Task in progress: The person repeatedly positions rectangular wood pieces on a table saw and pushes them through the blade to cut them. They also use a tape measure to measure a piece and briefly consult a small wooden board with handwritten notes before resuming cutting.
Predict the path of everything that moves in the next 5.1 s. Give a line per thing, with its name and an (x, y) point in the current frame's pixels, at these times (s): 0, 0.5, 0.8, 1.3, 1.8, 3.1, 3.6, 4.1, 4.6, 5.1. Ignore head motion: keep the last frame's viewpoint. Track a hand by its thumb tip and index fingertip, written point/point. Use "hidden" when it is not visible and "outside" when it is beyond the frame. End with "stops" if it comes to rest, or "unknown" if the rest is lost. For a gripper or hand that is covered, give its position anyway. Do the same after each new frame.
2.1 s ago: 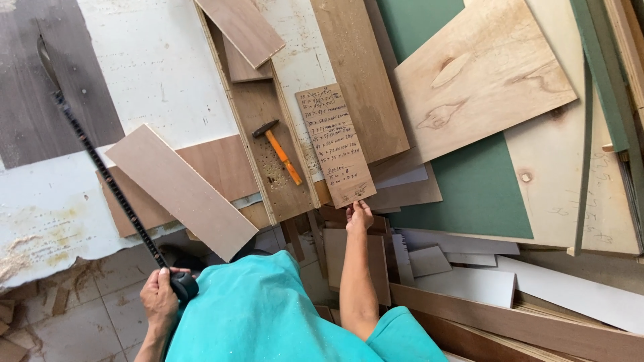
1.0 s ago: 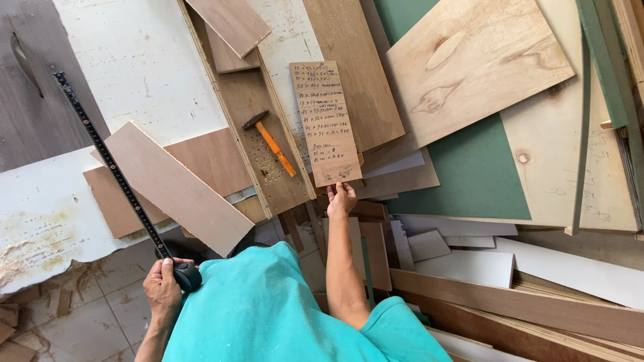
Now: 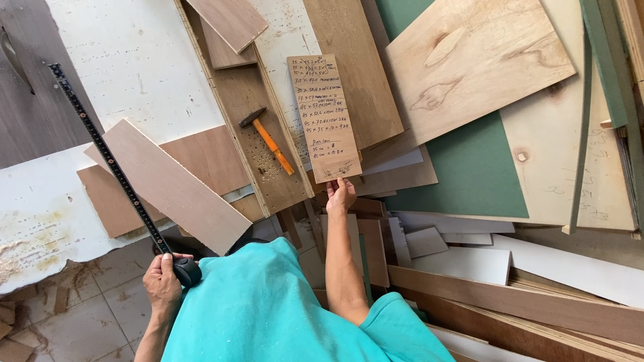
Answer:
black tape measure: (187, 271) (188, 272) (187, 272) (187, 274) (188, 272) (198, 278) (185, 246) hidden hidden hidden
wooden board with handwritten notes: (324, 119) (327, 117) (343, 101) (334, 96) (333, 92) (329, 101) stops
short pale plywood piece: (168, 186) (168, 186) (168, 186) (168, 186) (168, 186) (168, 186) (168, 186) (178, 185) (95, 181) outside
left hand: (167, 256)/(181, 254) (167, 257)/(181, 255) (166, 258)/(181, 257) (164, 258)/(178, 258) (167, 258)/(182, 256) (183, 253)/(200, 257) (191, 212)/(196, 230) (60, 244)/(46, 244) (41, 242)/(29, 231) (13, 190)/outside
right hand: (339, 178)/(342, 178) (337, 172)/(345, 172) (350, 164)/(360, 164) (338, 156)/(344, 149) (325, 143)/(347, 148) (221, 219)/(218, 214) (230, 212)/(236, 205) (229, 220)/(238, 222) (169, 218)/(171, 215) (43, 274)/(50, 248)

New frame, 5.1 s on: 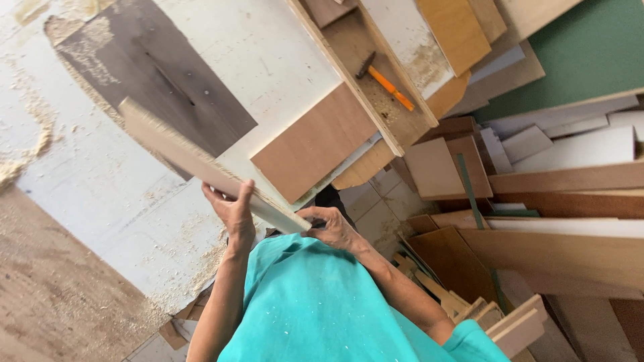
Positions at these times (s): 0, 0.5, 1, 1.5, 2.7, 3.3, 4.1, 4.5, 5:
short pale plywood piece: (211, 169) (232, 152) (256, 127) (258, 116) (271, 105) (270, 103) (265, 95) (254, 82) (247, 70)
wide reddish-brown plywood push board: (314, 143) (314, 143) (314, 143) (314, 143) (313, 138) (313, 134) (306, 125) (296, 113) (286, 102)
left hand: (253, 180)/(206, 175) (241, 189)/(230, 135) (265, 157)/(260, 116) (286, 111)/(281, 89) (311, 96)/(297, 72) (311, 96)/(300, 69) (310, 84)/(299, 60) (299, 70)/(288, 44) (291, 60)/(279, 33)
right hand: (300, 233)/(295, 214) (335, 193)/(337, 180) (342, 194)/(342, 182) (343, 179)/(344, 155) (324, 163)/(327, 133) (324, 160)/(329, 130) (319, 156)/(323, 124) (308, 143)/(312, 109) (301, 135)/(304, 100)

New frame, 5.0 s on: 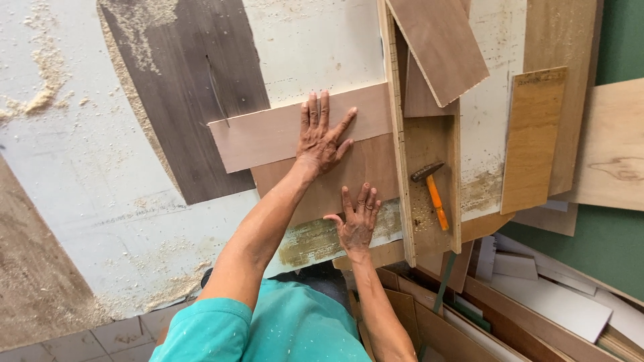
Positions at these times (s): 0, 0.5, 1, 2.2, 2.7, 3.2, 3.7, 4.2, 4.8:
short pale plywood piece: (301, 127) (296, 117) (293, 100) outside outside outside (412, 5) (482, 27) (490, 11)
wide reddish-brown plywood push board: (325, 178) (323, 169) (320, 156) (298, 45) (294, 55) stops
short brownish plywood piece: (435, 42) (435, 42) (435, 42) (435, 42) (435, 42) (365, 14) (413, 1) (466, 29) (480, 11)
short brownish plywood piece: (425, 90) (425, 90) (425, 90) (425, 90) (425, 90) (425, 90) (449, 18) (512, 33) (529, 16)
left hand: (352, 142)/(355, 111) (350, 131)/(352, 98) (347, 114)/(349, 80) outside outside (441, 75)/(441, 28) (441, 103)/(408, 67) (478, 123)/(466, 84) (370, 217)/(356, 187)
right hand: (323, 218)/(344, 187) (322, 208)/(343, 177) (317, 196)/(339, 163) (297, 98)/(325, 53) (381, 76)/(406, 54) (439, 102)/(447, 85) (454, 94)/(455, 92) (499, 116)/(528, 102) (504, 87)/(554, 89)

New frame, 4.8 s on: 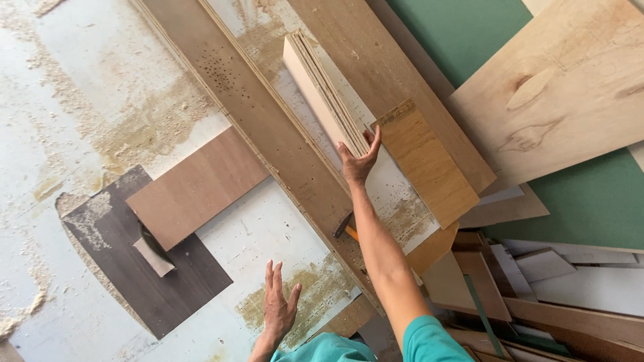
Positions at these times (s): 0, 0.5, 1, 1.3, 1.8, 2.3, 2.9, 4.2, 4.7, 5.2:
short pale plywood piece: (320, 98) (323, 92) (356, 84) stops
wide reddish-brown plywood push board: (197, 188) (197, 188) (197, 191) (201, 185) (226, 213) (295, 294) stops
small plywood offcut: (154, 256) (154, 256) (154, 256) (154, 256) (154, 256) (154, 256) (149, 252) outside hidden hidden
left hand: (299, 284)/(279, 263) (284, 305)/(271, 287) (260, 345)/(251, 336) outside/(226, 357) outside (170, 329)/(157, 318) (157, 275)/(149, 265) outside unknown
right hand: (341, 143)/(377, 128) (346, 162)/(378, 152) (227, 225)/(193, 182) (204, 222)/(175, 177) (227, 250)/(202, 206) (294, 329)/(269, 290) outside outside outside outside

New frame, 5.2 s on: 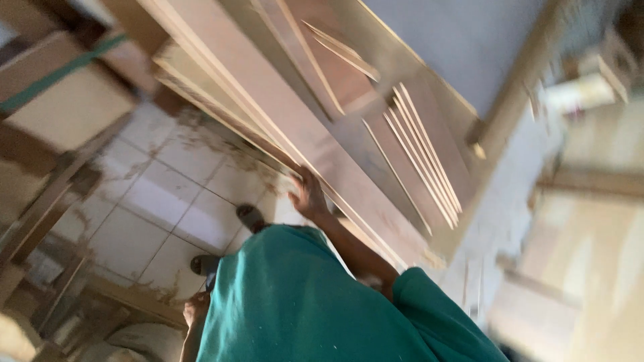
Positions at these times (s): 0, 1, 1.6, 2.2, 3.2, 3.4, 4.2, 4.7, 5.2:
long pale plywood strip: (302, 136) (219, 85) (242, 100) outside outside outside outside outside outside
left hand: (212, 286)/(209, 292) (239, 260)/(239, 255) (266, 188)/(260, 181) (75, 263)/(52, 245) outside outside outside outside outside
right hand: (286, 196)/(287, 175) (268, 134)/(270, 90) (309, 195)/(319, 160) (197, 230)/(185, 152) outside outside outside outside outside

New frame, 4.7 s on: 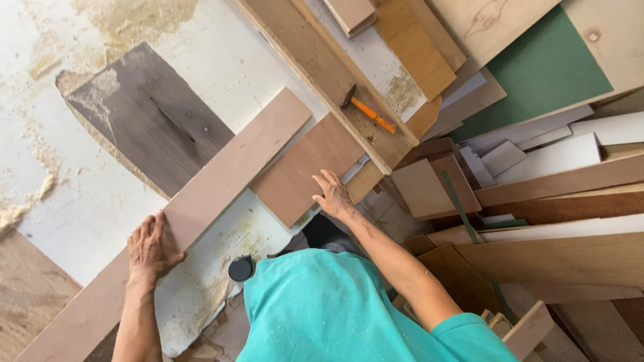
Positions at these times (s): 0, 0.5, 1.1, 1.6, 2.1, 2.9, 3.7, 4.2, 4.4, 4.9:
wide reddish-brown plywood push board: (307, 169) (307, 162) (306, 163) (315, 161) (306, 160) (289, 142) (283, 135) (273, 124) (269, 119) (254, 101)
long pale plywood strip: (161, 231) (168, 222) (167, 225) (188, 210) (183, 206) (150, 192) (140, 186) (132, 172) (128, 167) (90, 177)
left hand: (186, 257)/(161, 211) (195, 240)/(183, 197) (201, 235)/(194, 194) (290, 136)/(281, 118) (296, 131)/(279, 112) (279, 110)/(262, 90) (274, 103)/(255, 83) (264, 93)/(245, 72) (260, 89)/(241, 68) (245, 72)/(224, 48)
right hand: (313, 196)/(313, 176) (319, 203)/(314, 162) (321, 198)/(314, 160) (320, 194)/(317, 159) (317, 190)/(312, 156) (301, 174)/(295, 137) (296, 166)/(289, 131) (285, 155)/(280, 121) (281, 150)/(275, 115) (266, 135)/(260, 97)

